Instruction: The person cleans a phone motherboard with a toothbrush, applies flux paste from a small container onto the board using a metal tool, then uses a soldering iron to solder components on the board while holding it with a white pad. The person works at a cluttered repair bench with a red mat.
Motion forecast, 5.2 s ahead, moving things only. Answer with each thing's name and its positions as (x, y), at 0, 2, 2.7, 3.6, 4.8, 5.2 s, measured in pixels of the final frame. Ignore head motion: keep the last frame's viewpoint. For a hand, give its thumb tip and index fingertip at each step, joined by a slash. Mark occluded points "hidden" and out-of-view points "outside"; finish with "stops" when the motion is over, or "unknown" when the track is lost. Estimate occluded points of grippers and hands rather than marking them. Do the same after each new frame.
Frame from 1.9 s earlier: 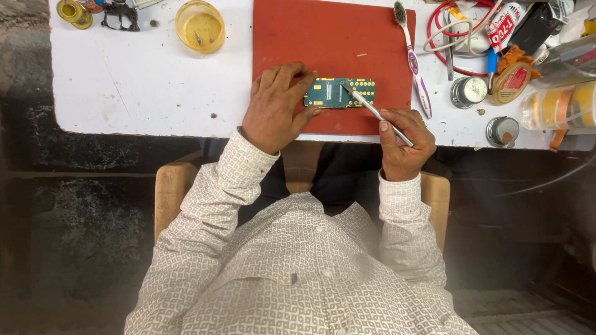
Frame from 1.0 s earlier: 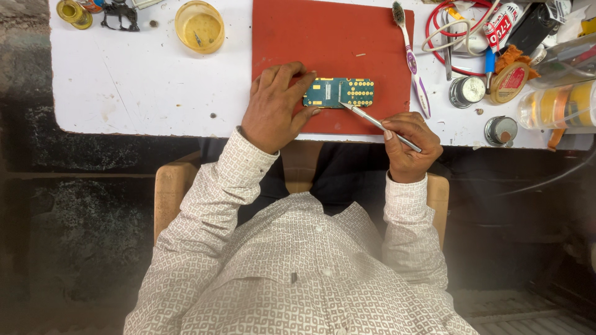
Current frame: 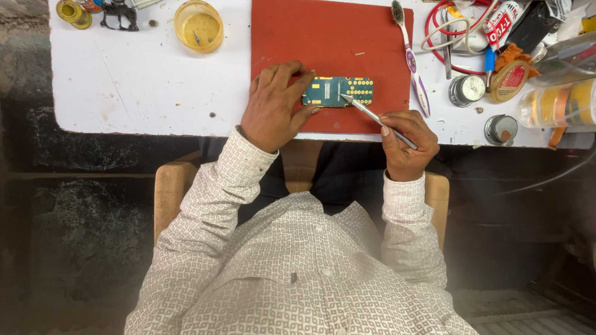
green phone motherboard: (337, 92) (337, 92) (338, 89) (382, 51) (385, 56) (385, 56)
silver metal craft knife: (378, 120) (387, 77) (364, 89) stops
small phone LCD screen with orange flex cable: (146, 3) hidden (257, 74) (291, 95) (295, 103) (295, 103)
right hand: (381, 123)/(384, 118) (392, 84)/(395, 72) (348, 107)/(352, 89) (374, 67)/(402, 10) (321, 121)/(310, 92) (321, 114)/(311, 86)

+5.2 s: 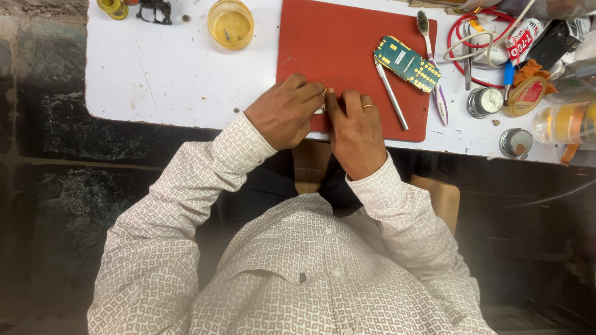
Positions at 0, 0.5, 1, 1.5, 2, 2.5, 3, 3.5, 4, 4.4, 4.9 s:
left hand: (303, 116)/(319, 99) (303, 114)/(322, 96) (302, 113)/(318, 102) (301, 113)/(321, 96) (302, 112)/(321, 97) (300, 113)/(319, 98) (302, 113)/(320, 98) (316, 115)/(320, 91) (313, 84)/(318, 75) (321, 94)/(327, 87) (310, 114)/(326, 104)
right hand: (337, 117)/(330, 89) (344, 126)/(334, 103) (338, 109)/(333, 94) (338, 116)/(331, 100) (342, 130)/(333, 115) (338, 112)/(332, 96) (340, 134)/(332, 119) (353, 133)/(350, 123) (350, 134)/(348, 123) (352, 136)/(349, 123) (351, 112)/(345, 102)

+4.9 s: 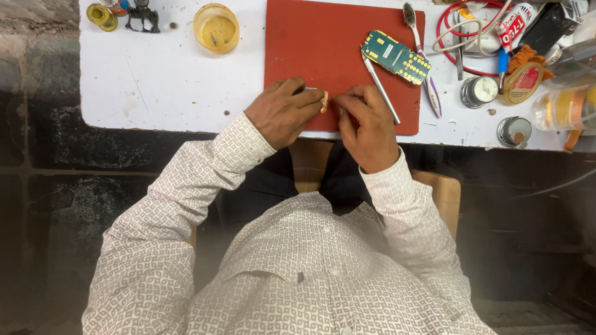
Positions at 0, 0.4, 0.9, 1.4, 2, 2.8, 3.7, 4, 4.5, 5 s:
silver metal craft knife: (380, 87) (380, 87) (380, 87) (380, 87) (380, 87) (379, 87) (418, 104) (424, 114) (354, 126) (340, 130)
round yellow flux paste container: (216, 29) (216, 29) (216, 29) (216, 29) (216, 29) (216, 29) (216, 29) (220, 29) (299, 87) (305, 95)
left hand: (304, 113)/(319, 102) (306, 114)/(319, 103) (306, 115)/(319, 103) (305, 116)/(320, 102) (305, 118)/(315, 102) (317, 114)/(317, 102) (247, 54)/(187, 9) (246, 53)/(191, 1) (313, 109)/(283, 59) (311, 116)/(287, 66)
right hand: (344, 109)/(337, 98) (339, 110)/(332, 95) (338, 122)/(329, 107) (342, 127)/(334, 112) (338, 132)/(330, 116) (381, 99)/(389, 87) (415, 138)/(421, 109) (416, 146)/(428, 112) (350, 130)/(351, 116) (337, 134)/(333, 121)

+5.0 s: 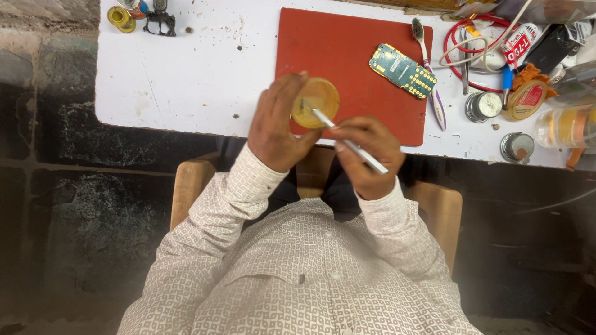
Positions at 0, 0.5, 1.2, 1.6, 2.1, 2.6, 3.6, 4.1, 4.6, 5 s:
silver metal craft knife: (346, 138) (390, 136) (359, 139) (359, 138) (363, 135) (363, 140) (356, 151) (357, 151) (358, 138) (359, 139)
round yellow flux paste container: (314, 102) (223, 55) stops
left hand: (318, 123)/(297, 74) (247, 79)/(199, 35) (320, 135)/(325, 109) stops
right hand: (343, 142)/(340, 129) (386, 140)/(390, 128) (355, 140)/(356, 132) (355, 139)/(356, 131) (355, 135)/(362, 126) (354, 138)/(362, 129) (354, 151)/(352, 145) (355, 152)/(351, 147) (353, 140)/(354, 132) (355, 141)/(355, 134)

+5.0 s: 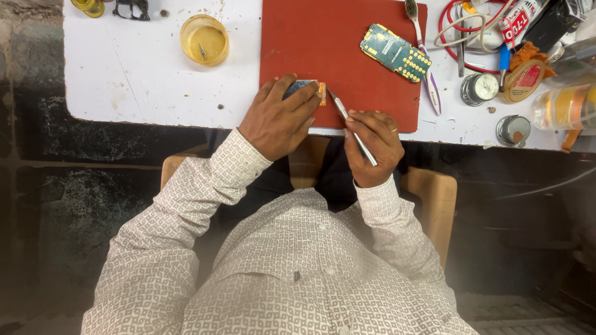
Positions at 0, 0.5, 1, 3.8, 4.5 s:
silver metal craft knife: (352, 127) (351, 129) (353, 134) (345, 68) (455, 102)
left hand: (311, 119)/(318, 93) (311, 118)/(317, 93) (311, 118)/(318, 93) (294, 116)/(307, 98) (289, 113)/(304, 97)
right hand: (348, 129)/(348, 122) (347, 130)/(347, 123) (350, 132)/(348, 127) (461, 37)/(487, 13) (452, 127)/(459, 127)

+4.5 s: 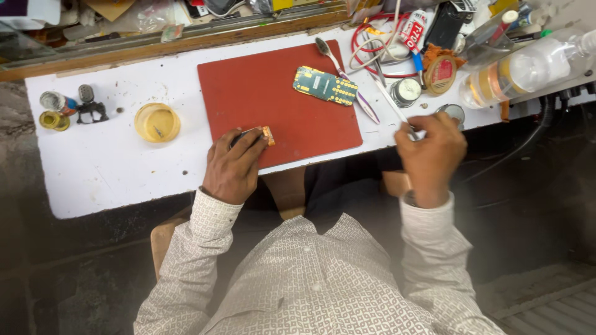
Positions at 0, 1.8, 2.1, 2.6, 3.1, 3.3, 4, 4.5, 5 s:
silver metal craft knife: (393, 105) (375, 90) stops
black soldering iron: hidden hidden (359, 151) (352, 141) (350, 151) (350, 151) (350, 150) stops
left hand: (254, 156)/(263, 139) (260, 151)/(267, 136) (260, 153)/(274, 134) (269, 155)/(276, 136) stops
right hand: (400, 126)/(406, 124) (523, 179)/(526, 163) (356, 154)/(362, 143) (338, 140)/(335, 129) (323, 144)/(324, 135) (323, 144)/(324, 134) stops

